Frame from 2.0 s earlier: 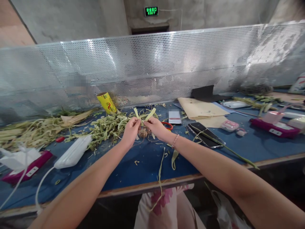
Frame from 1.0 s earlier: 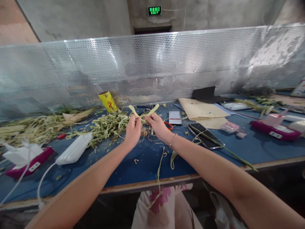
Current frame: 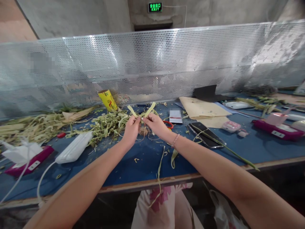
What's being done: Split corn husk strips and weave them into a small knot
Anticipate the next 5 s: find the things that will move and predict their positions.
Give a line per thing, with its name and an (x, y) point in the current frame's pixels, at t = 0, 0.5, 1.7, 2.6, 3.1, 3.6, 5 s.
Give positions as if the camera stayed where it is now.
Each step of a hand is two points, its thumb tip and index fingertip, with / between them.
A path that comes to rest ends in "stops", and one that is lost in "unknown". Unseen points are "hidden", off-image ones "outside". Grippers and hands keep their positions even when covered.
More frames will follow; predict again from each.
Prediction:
pale green corn husk strip knot: (142, 118) (141, 117) (144, 117) (148, 115) (146, 117) (144, 117) (141, 117)
left hand: (141, 116)/(138, 121) (139, 115)/(135, 122) (142, 117)/(140, 121) (143, 122)/(145, 113) (143, 117)/(145, 121) (144, 118)/(142, 122) (143, 120)/(140, 121)
right hand: (142, 118)/(146, 123) (142, 117)/(146, 122) (144, 114)/(147, 119) (148, 113)/(150, 116) (145, 115)/(149, 118) (143, 120)/(143, 118) (145, 119)/(142, 120)

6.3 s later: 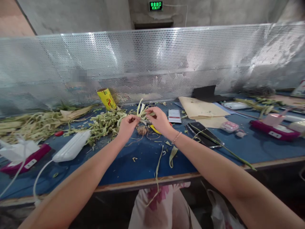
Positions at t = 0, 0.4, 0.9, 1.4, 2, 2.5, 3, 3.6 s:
left hand: (140, 119)/(139, 121) (143, 121)/(140, 123) (146, 121)/(144, 123) (141, 117)/(140, 122) (144, 119)/(142, 126) (140, 119)/(140, 119) (143, 118)/(141, 119) (144, 117)/(142, 119)
right hand: (148, 116)/(145, 113) (146, 118)/(142, 112) (145, 118)/(141, 120) (145, 117)/(145, 115) (143, 116)/(142, 121) (145, 117)/(151, 123) (145, 117)/(151, 123) (145, 119)/(146, 119)

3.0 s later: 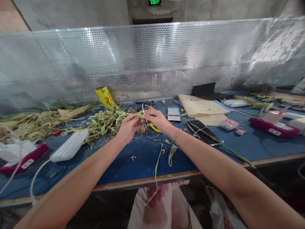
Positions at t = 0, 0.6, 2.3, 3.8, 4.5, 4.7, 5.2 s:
left hand: (141, 117)/(139, 117) (142, 116)/(140, 117) (132, 112)/(131, 116) unknown
right hand: (143, 115)/(149, 121) (143, 117)/(144, 118) (143, 121)/(137, 115) (145, 120)/(139, 107) (143, 119)/(137, 116) (142, 120)/(136, 118) (143, 121)/(139, 118)

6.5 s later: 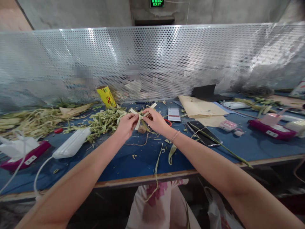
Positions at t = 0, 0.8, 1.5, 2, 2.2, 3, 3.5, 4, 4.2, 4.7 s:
left hand: (141, 113)/(137, 118) (141, 119)/(140, 119) (143, 117)/(141, 118) (143, 117)/(140, 118) (142, 118)/(140, 118) (142, 118)/(139, 117) (141, 117)/(138, 116) (142, 117)/(139, 119) (141, 116)/(139, 118) (147, 120)/(142, 119)
right hand: (144, 118)/(142, 115) (144, 121)/(142, 123) (144, 118)/(146, 119) stops

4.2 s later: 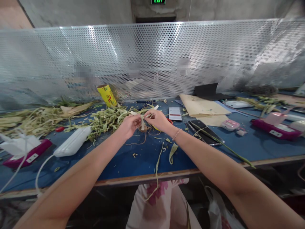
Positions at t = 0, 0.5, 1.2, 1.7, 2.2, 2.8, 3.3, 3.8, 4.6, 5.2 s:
pale green corn husk strip knot: (142, 117) (145, 117) (147, 116) (149, 115) (142, 115) (140, 115) stops
left hand: (142, 115)/(139, 117) (147, 119)/(142, 117) (148, 123)/(145, 120) (148, 124)/(147, 119) (141, 112)/(140, 118) (138, 115)/(139, 118) (136, 110)/(135, 114) (138, 112)/(138, 115) (132, 111)/(132, 113) (136, 110)/(134, 114)
right hand: (145, 119)/(145, 118) (146, 118)/(147, 117) (150, 112)/(146, 110) (152, 108)/(149, 108) (147, 117)/(142, 116) (145, 120)/(143, 120) (145, 118)/(143, 118) (145, 116)/(145, 117) (144, 120)/(141, 119) (143, 116)/(144, 117)

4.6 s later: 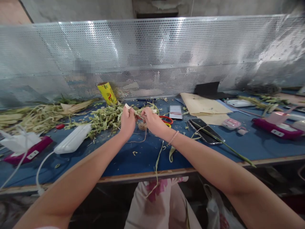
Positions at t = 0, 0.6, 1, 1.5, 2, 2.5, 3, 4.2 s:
left hand: (132, 109)/(132, 111) (136, 108)/(134, 112) (140, 110)/(137, 115) (136, 109)/(136, 113) (133, 107)/(132, 111) (137, 109)/(138, 115) stops

